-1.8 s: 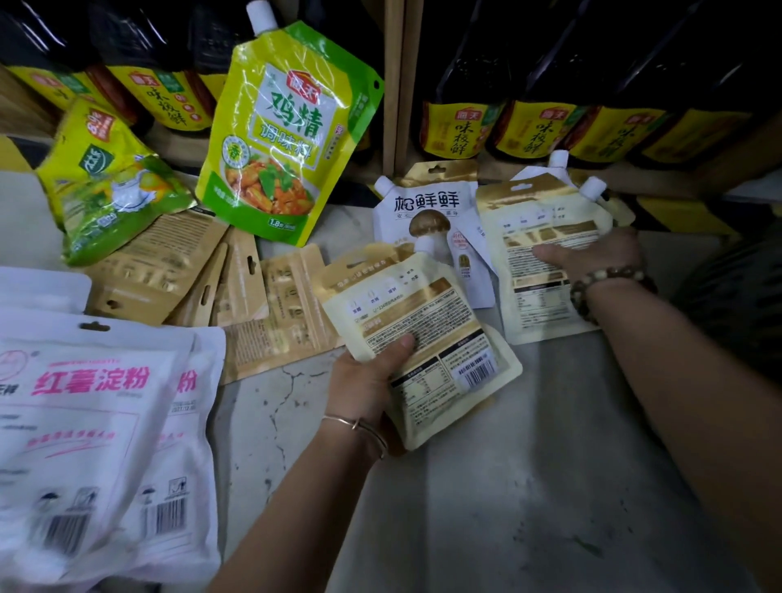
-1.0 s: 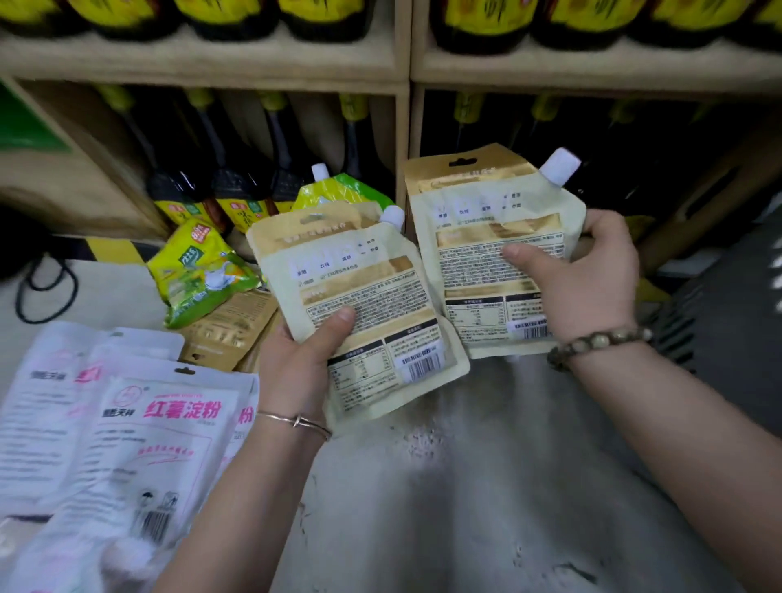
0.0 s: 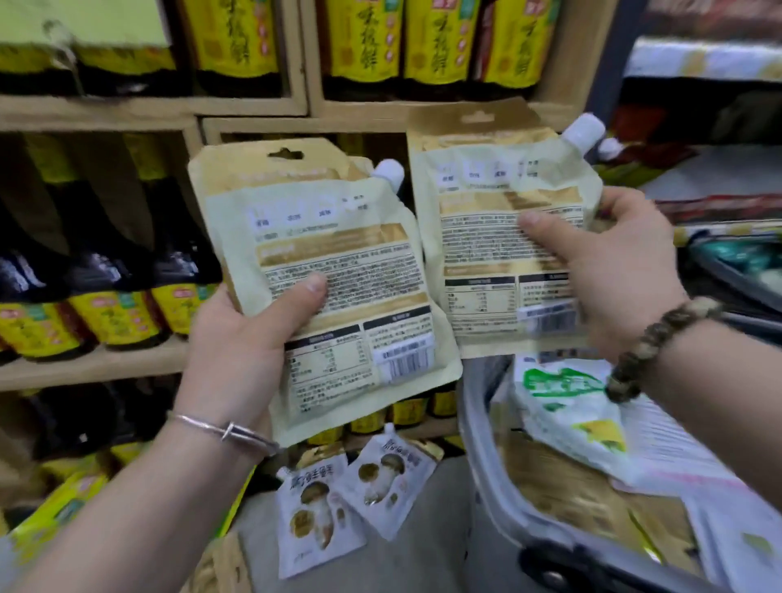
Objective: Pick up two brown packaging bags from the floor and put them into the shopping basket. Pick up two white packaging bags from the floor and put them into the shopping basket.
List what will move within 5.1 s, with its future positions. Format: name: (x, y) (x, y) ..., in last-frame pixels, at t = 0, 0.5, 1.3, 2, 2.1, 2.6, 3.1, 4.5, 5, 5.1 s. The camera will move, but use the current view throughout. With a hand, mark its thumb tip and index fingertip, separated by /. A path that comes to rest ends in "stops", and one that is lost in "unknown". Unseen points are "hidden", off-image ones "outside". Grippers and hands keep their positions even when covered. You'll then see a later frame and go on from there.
beige and gold spouted pouch: (328, 287) (646, 410) (596, 467) (570, 472) (572, 473) (571, 454) stops
beige and gold spouted pouch: (503, 232) (776, 424) (750, 517) (715, 523) (719, 520) (745, 531) stops
white mushroom-print spouted pouch: (315, 511) (315, 511) (315, 511) (315, 511) (315, 511) (315, 511) (315, 511) (291, 523) (276, 565) (271, 562)
left hand: (337, 284)/(331, 265) (617, 367)/(634, 367) (636, 537)/(660, 397) (604, 537)/(621, 403) (603, 520)/(621, 399) (529, 352)/(521, 289) (272, 404)/(262, 354) (223, 588)/(213, 568) (267, 581)/(264, 573) (264, 579)/(259, 573)
right hand: (526, 213)/(570, 197) outside (739, 488)/(720, 381) (689, 542)/(663, 416) (689, 532)/(663, 415) (554, 378)/(551, 304) (318, 390)/(327, 378) (299, 543)/(293, 535) (346, 541)/(345, 532) unknown

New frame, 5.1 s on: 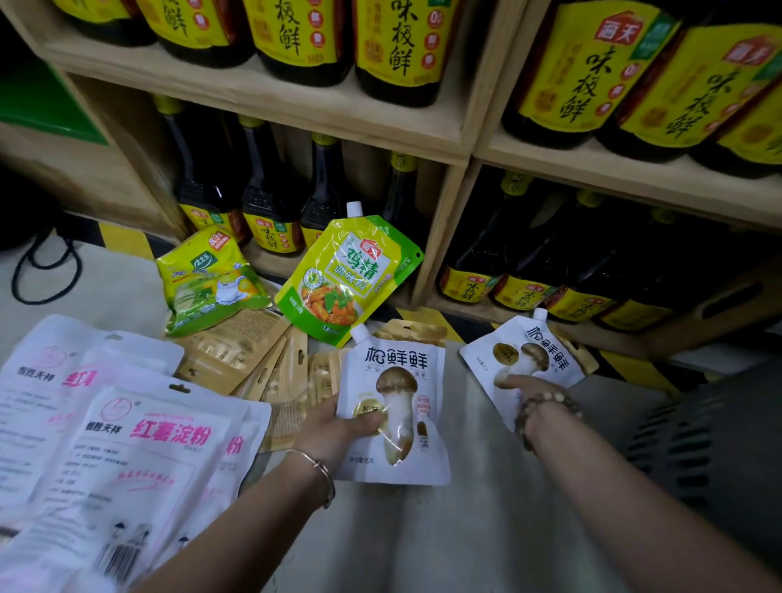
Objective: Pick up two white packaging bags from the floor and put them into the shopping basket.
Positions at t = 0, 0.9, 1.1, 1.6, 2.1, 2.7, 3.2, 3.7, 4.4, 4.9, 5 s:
white mushroom-print spouted pouch: (393, 406) (391, 399) (375, 391) (306, 413) hidden outside outside outside outside stops
white mushroom-print spouted pouch: (525, 364) (523, 360) (513, 367) (471, 399) hidden hidden outside outside outside stops
left hand: (383, 419)/(377, 409) (379, 408)/(375, 399) (372, 413)/(365, 390) (279, 451)/(292, 420) unknown

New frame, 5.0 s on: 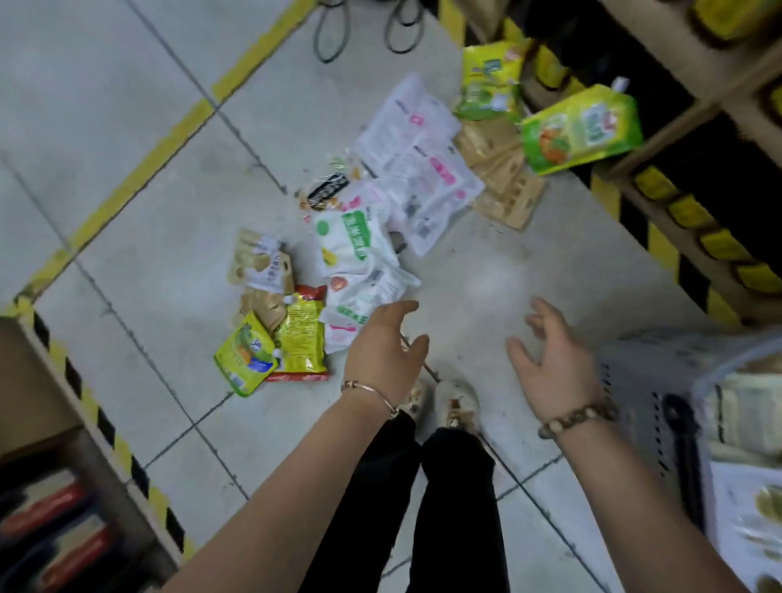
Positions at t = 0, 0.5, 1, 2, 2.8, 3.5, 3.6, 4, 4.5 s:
white corn starch bag with green lettering: (370, 293) (370, 293) (372, 313) (308, 329) (310, 311) (352, 276) (360, 273) (403, 273) (482, 271)
white starch bag with pink label: (341, 320) (341, 320) (341, 320) (362, 323) (382, 309) (422, 272) (435, 268) (480, 283) (602, 308)
left hand: (422, 335)/(415, 301) (346, 358)/(336, 341) (345, 339)/(342, 332) (300, 332)/(301, 328) (305, 321)/(306, 314) (344, 283)/(346, 267) (352, 280)/(354, 262) (393, 281)/(399, 258) (476, 277)/(484, 265)
right hand: (508, 336)/(531, 294) (387, 316)/(385, 292) (357, 302)/(357, 287) (338, 308)/(331, 305) (370, 297)/(378, 292) (437, 265)/(436, 258) (451, 262)/(450, 255) (503, 275)/(504, 266) (658, 304)/(662, 300)

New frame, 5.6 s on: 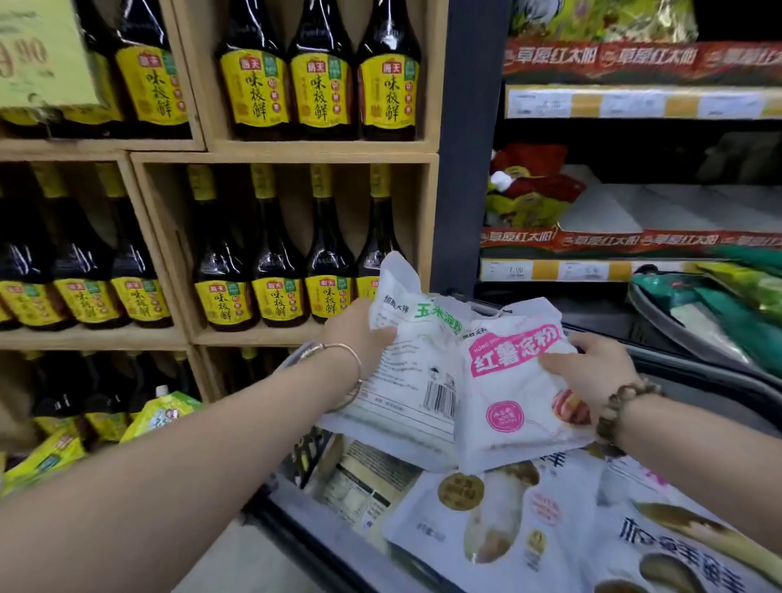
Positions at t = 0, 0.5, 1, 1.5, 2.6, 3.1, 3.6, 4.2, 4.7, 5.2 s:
white corn starch bag with green lettering: (406, 367) (415, 381) (419, 380) (414, 385) hidden hidden hidden hidden hidden hidden
left hand: (390, 322)/(379, 313) (416, 355)/(405, 327) (448, 379)/(444, 344) (452, 384)/(444, 348) outside outside outside outside outside outside
right hand: (544, 359)/(544, 366) (536, 348)/(547, 314) (480, 389)/(476, 360) (480, 391)/(473, 365) outside outside outside outside outside outside

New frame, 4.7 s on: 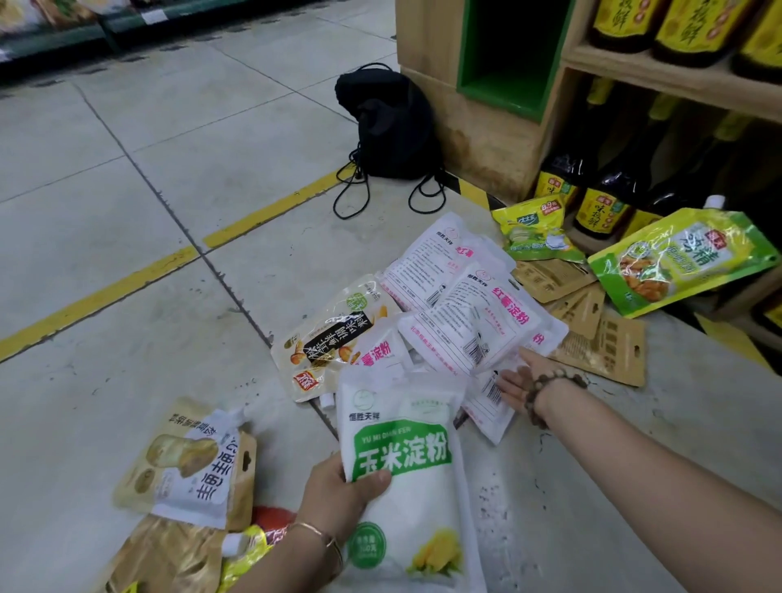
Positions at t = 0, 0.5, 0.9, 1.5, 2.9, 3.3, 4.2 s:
white corn starch bag with green label: (403, 483) (386, 467) (438, 486) (620, 459) hidden hidden hidden
white starch bag with pink lettering: (479, 320) (487, 326) (574, 383) outside hidden hidden hidden
left hand: (387, 483)/(387, 464) (368, 466)/(368, 452) (419, 487)/(421, 470) (570, 447)/(578, 430) unknown
right hand: (511, 340)/(498, 359) (481, 324)/(497, 338) (590, 397)/(578, 372) outside unknown

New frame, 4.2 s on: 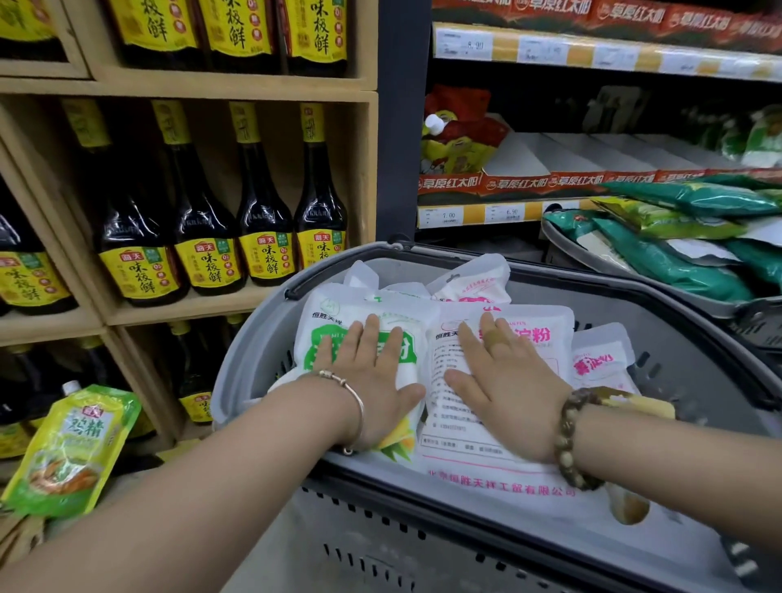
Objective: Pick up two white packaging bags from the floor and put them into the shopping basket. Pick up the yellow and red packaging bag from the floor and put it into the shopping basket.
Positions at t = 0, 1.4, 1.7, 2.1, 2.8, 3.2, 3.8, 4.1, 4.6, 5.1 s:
white corn starch bag with green label: (360, 367) (55, 496) hidden hidden hidden hidden hidden hidden hidden hidden
right hand: (446, 367)/(459, 315) outside unknown

